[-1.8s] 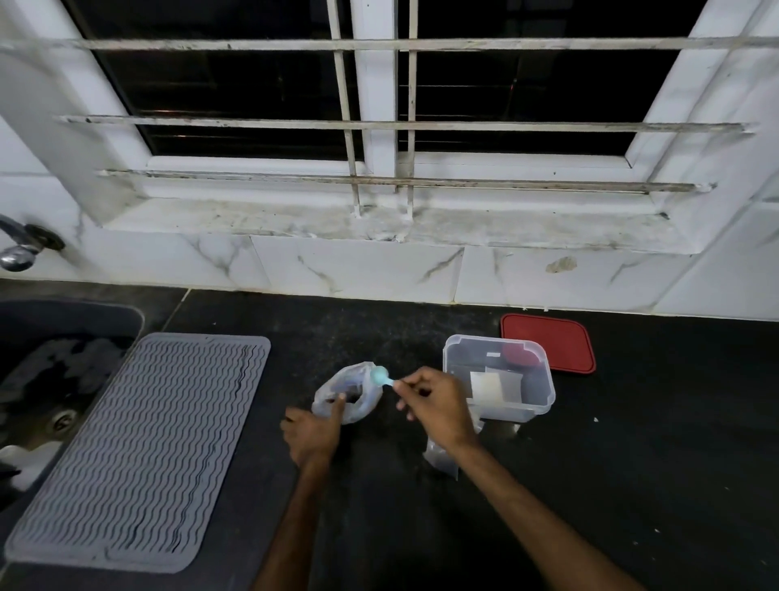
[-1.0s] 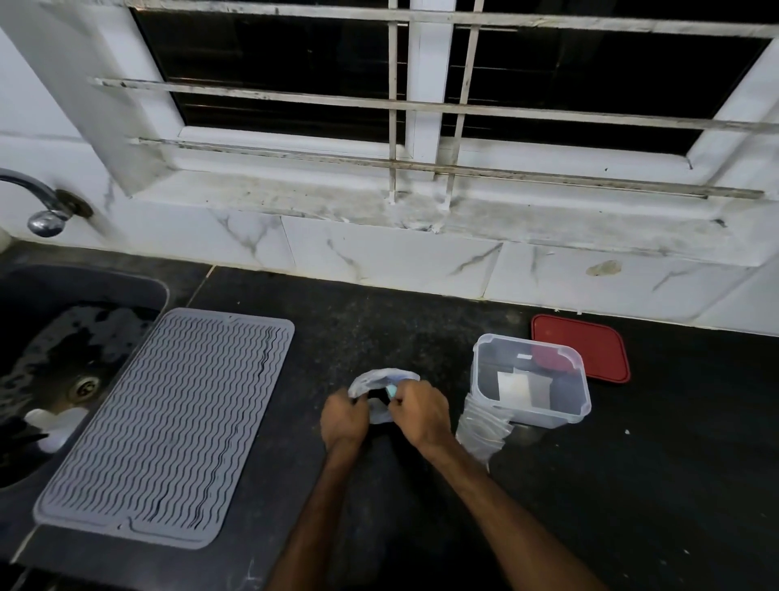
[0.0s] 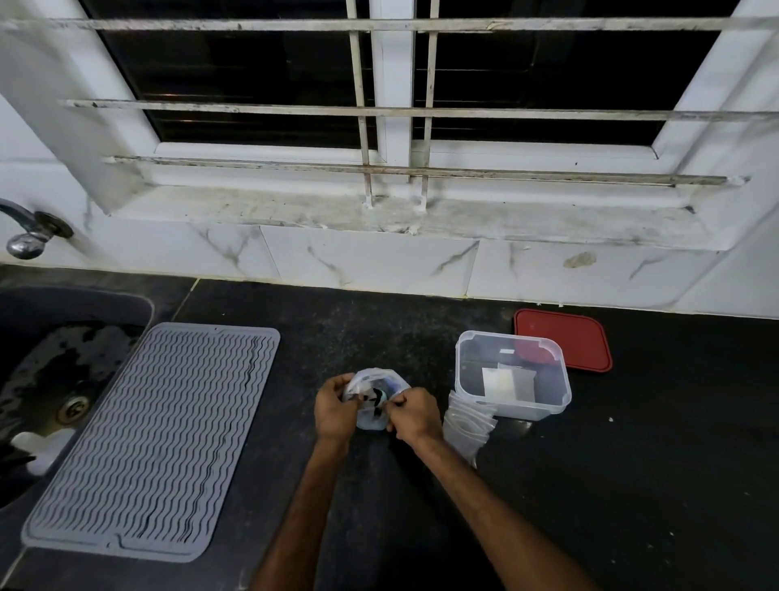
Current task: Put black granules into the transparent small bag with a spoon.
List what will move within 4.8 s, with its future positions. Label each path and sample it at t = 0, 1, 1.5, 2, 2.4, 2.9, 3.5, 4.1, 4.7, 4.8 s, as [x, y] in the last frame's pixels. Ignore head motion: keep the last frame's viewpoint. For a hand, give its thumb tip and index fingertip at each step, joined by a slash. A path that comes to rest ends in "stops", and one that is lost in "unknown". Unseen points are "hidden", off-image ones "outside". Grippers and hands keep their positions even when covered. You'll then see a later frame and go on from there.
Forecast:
teal plastic measuring spoon: [383, 401] [381, 403] [380, 404] [381, 405] [379, 406] [374, 402] [408, 402] [493, 415] [486, 431] [485, 430]
white-blue plastic bag of black granules: [375, 397] [373, 401] [371, 402] [372, 400] [371, 402] [360, 400] stops
small transparent zip bag: [465, 435] [465, 435] [465, 435] [465, 435] [465, 435] [465, 435] [465, 435] [475, 457] stops
left hand: [358, 402]/[354, 381] [357, 401]/[346, 382] [362, 392]/[354, 381] [375, 399]/[352, 380] [358, 392]/[353, 381] [345, 391]/[341, 388] [323, 392]/[304, 386] [464, 432]/[464, 429] stops
right hand: [391, 408]/[386, 423] [391, 412]/[386, 428] [389, 411]/[384, 429] [389, 412]/[383, 429] [387, 411]/[382, 429] [379, 405]/[376, 419] [420, 406]/[419, 416] [506, 423]/[506, 434] [490, 433]/[494, 435] [488, 432]/[494, 434]

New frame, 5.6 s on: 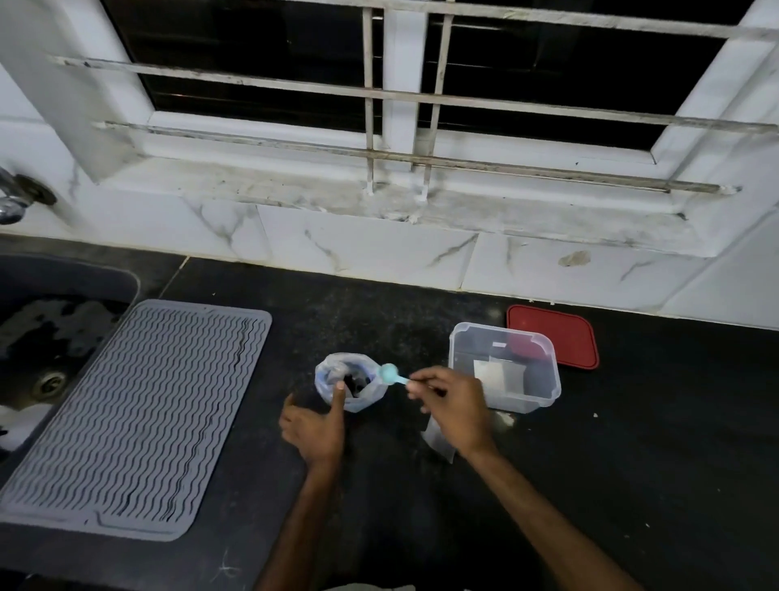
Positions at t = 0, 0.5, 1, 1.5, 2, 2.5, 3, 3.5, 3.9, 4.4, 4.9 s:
teal plastic measuring spoon: [399, 379] [354, 375] [357, 377] [363, 382] [377, 381] [375, 387] [373, 382] [427, 365] [504, 404] [483, 426] [487, 425]
white-blue plastic bag of black granules: [351, 380] [333, 382] [334, 386] [338, 387] [348, 384] [350, 387] [348, 382] [342, 396] stops
small transparent zip bag: [439, 440] [439, 440] [439, 440] [439, 440] [439, 440] [439, 440] [439, 440] [439, 440] [470, 436] [464, 448] [468, 445]
left hand: [342, 385]/[294, 399] [314, 388]/[309, 394] [335, 393]/[308, 397] [335, 392]/[309, 392] [341, 390]/[317, 385] [345, 391]/[322, 384] [336, 380]/[318, 381] [358, 377]/[355, 370] [462, 433]/[461, 422] [458, 440]/[461, 430] [458, 441]/[463, 435]
right hand: [409, 384]/[410, 378] [360, 374]/[366, 374] [363, 384]/[366, 378] [367, 386]/[369, 400] [381, 382]/[384, 393] [381, 392]/[378, 408] [380, 385]/[377, 395] [435, 372]/[431, 379] [512, 412]/[510, 419] [483, 427]/[488, 438] [482, 430]/[486, 425]

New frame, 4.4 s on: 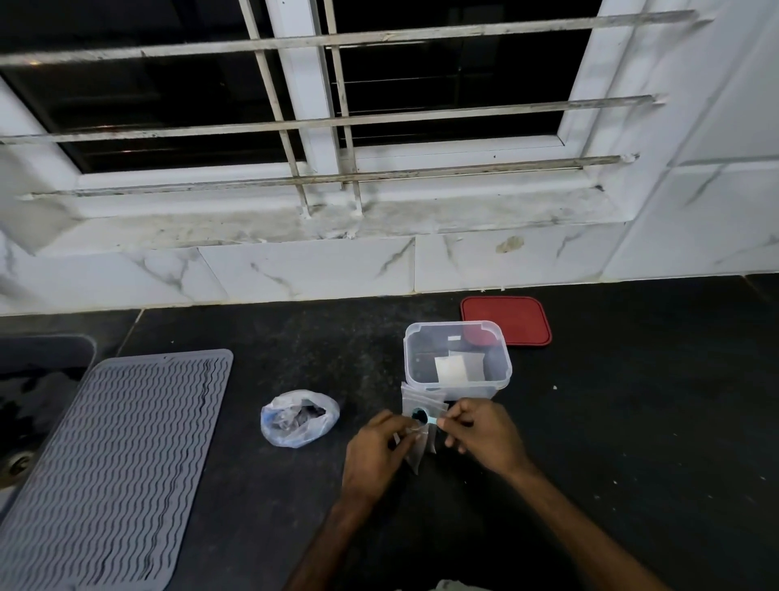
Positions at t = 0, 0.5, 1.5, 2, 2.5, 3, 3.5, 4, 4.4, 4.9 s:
teal plastic measuring spoon: [432, 419] [439, 420] [461, 431] [476, 438] [485, 450] stops
small transparent zip bag: [416, 444] [419, 440] [406, 431] [411, 434] stops
left hand: [418, 437]/[420, 427] [418, 439]/[422, 432] [412, 431]/[410, 422] [419, 428]/[394, 406] [400, 431]/[398, 428] [404, 421]/[409, 424] [407, 425]/[410, 428] [411, 424]/[411, 420] [396, 415]/[400, 415] [401, 418]/[402, 419]
right hand: [439, 420]/[444, 429] [439, 423]/[442, 418] [482, 426]/[481, 431] [446, 427]/[446, 416] [432, 421]/[432, 422] [418, 421]/[421, 406] [427, 424]/[426, 429] [412, 426]/[414, 421] [429, 422]/[423, 422] [418, 425]/[418, 420]

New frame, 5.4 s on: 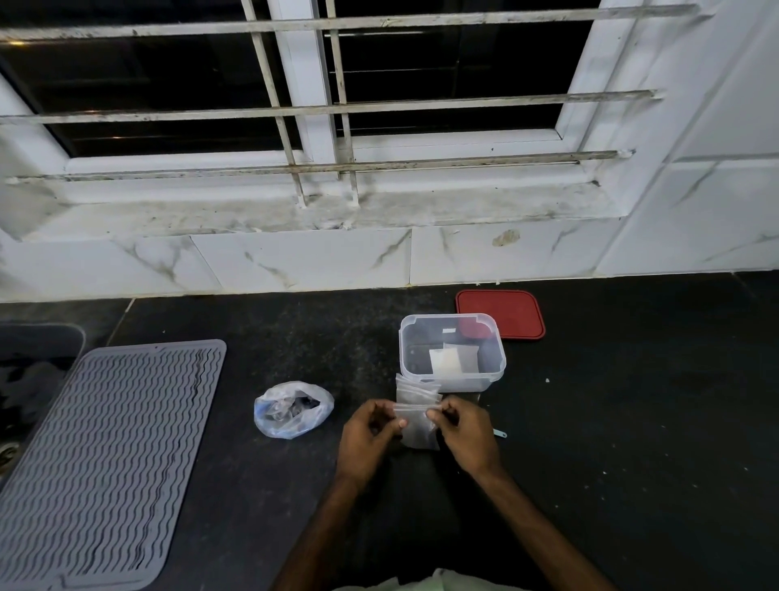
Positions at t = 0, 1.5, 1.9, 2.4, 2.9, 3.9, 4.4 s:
small transparent zip bag: [466, 357] [422, 345] [411, 362] [382, 373] [377, 401] [375, 396] [385, 386]
left hand: [404, 424]/[397, 413] [397, 382]/[387, 365] [391, 378]/[390, 388] [399, 405]/[397, 401] [385, 395]/[382, 384] [377, 390]/[350, 371] [369, 384]/[369, 394]
right hand: [428, 412]/[436, 422] [437, 343]/[450, 348] [431, 363]/[449, 343] [384, 387]/[392, 387] [398, 394]/[396, 393] [397, 381]/[397, 383] [396, 381]/[399, 384]

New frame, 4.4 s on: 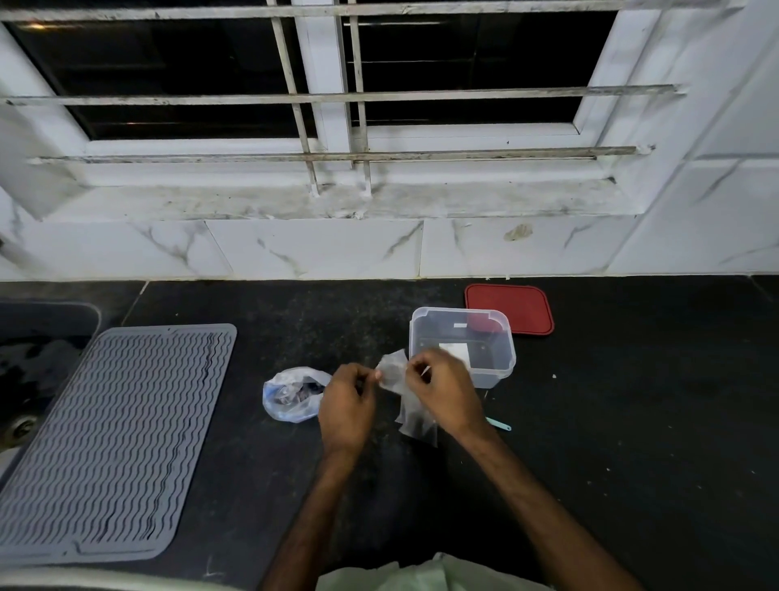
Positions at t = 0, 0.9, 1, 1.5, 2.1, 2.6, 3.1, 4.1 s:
small transparent zip bag: [393, 373] [396, 376] [393, 378] [384, 369] [384, 384] [387, 409] [419, 415] [425, 494]
left hand: [378, 371]/[377, 380] [381, 372]/[375, 379] [381, 370]/[376, 376] [398, 389]/[387, 345] [410, 411]/[401, 355] [411, 423]/[391, 386] [430, 469]/[402, 404] [412, 462]/[403, 422]
right hand: [404, 368]/[407, 372] [406, 393]/[396, 378] [405, 385]/[399, 379] [402, 383]/[390, 372] [396, 388]/[381, 377] [408, 419]/[392, 399] [430, 408]/[423, 402] [468, 417]/[461, 403]

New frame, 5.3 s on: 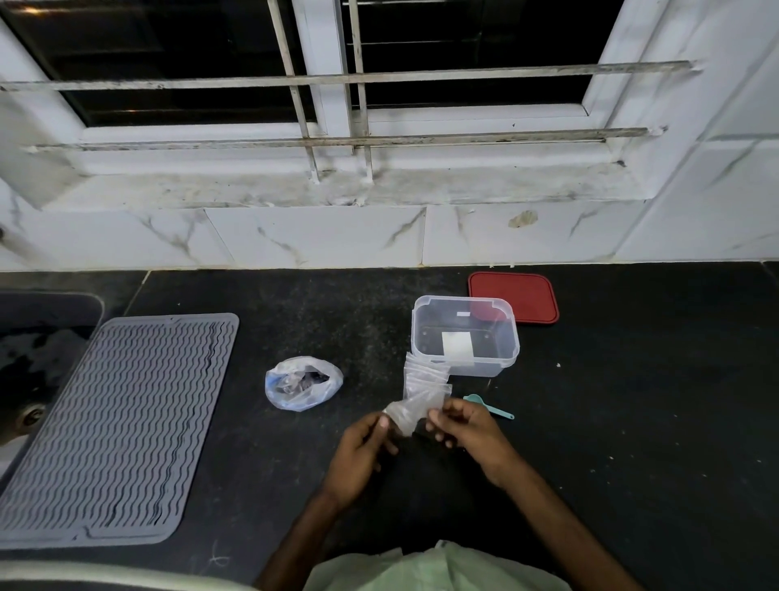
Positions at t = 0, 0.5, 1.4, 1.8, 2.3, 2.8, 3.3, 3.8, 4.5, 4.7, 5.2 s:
teal plastic measuring spoon: [488, 407] [488, 407] [488, 407] [488, 407] [488, 407] [488, 407] [489, 392] [490, 379] [492, 378] [437, 338] [303, 386]
small transparent zip bag: [410, 412] [408, 411] [416, 438] [422, 434] [422, 432] [422, 427] [434, 423] stops
left hand: [386, 423]/[399, 432] [391, 416]/[385, 430] [408, 430]/[406, 454] [408, 430]/[410, 454] [412, 427]/[407, 447] [412, 423]/[404, 441] [433, 417]/[425, 442] [441, 430]/[433, 450] [304, 382]/[256, 390] [300, 376]/[281, 377] [294, 378]/[294, 379]
right hand: [429, 417]/[427, 419] [425, 403]/[438, 401] [438, 393]/[447, 395] [434, 373]/[442, 372] [413, 414]/[430, 408] [424, 412]/[435, 401] [431, 401]/[441, 392] [461, 404]/[469, 404] [497, 400]/[505, 402] [446, 383]/[448, 382] [330, 388]/[333, 378]

